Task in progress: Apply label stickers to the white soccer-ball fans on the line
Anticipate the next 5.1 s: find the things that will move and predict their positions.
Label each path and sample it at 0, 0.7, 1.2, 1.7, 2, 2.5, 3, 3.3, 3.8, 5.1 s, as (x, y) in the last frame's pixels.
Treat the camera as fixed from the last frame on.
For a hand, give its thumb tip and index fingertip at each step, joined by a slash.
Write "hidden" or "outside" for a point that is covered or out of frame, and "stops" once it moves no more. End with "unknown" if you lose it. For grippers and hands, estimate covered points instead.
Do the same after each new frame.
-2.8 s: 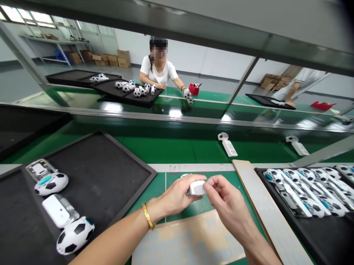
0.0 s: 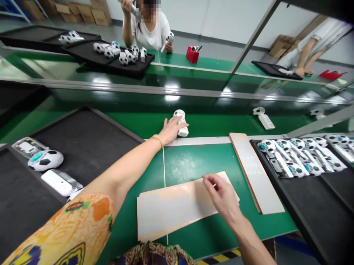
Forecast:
white soccer-ball fan: (181, 124) (214, 111) stops
white soccer-ball fan: (64, 185) (59, 208) (69, 200) (136, 141) (187, 150) (185, 153) (183, 155) (182, 156) (182, 156) (190, 111)
small grey label sticker: hidden hidden hidden (192, 178) (197, 156) (192, 158) (191, 159) (191, 159) (191, 159) hidden
left hand: (176, 132)/(188, 126) (66, 228)/(99, 194) (71, 169)/(58, 166) (150, 148)/(144, 134) (190, 160)/(191, 146) (192, 162)/(194, 148) (192, 162)/(193, 150) (192, 163)/(194, 150) (193, 164)/(194, 150) (90, 141)/(101, 131)

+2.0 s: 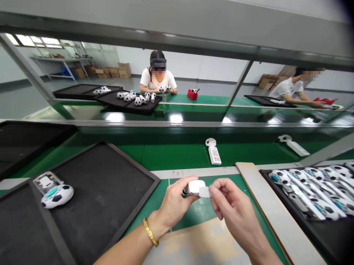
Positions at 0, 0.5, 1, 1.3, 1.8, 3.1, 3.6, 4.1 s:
white soccer-ball fan: (194, 188) (192, 191) (191, 193) (191, 193) (190, 194) (194, 147) stops
white soccer-ball fan with teal button: (53, 191) (53, 191) (53, 191) (53, 191) (53, 191) (53, 191) (90, 182) (123, 173)
long stack of label sheets: (270, 210) (270, 210) (270, 210) (270, 210) (270, 210) hidden (281, 219) (284, 222)
left hand: (199, 196)/(198, 180) (201, 199)/(201, 182) (201, 199)/(201, 184) (201, 200)/(201, 185) (202, 200)/(201, 184) (104, 175)/(115, 164) unknown

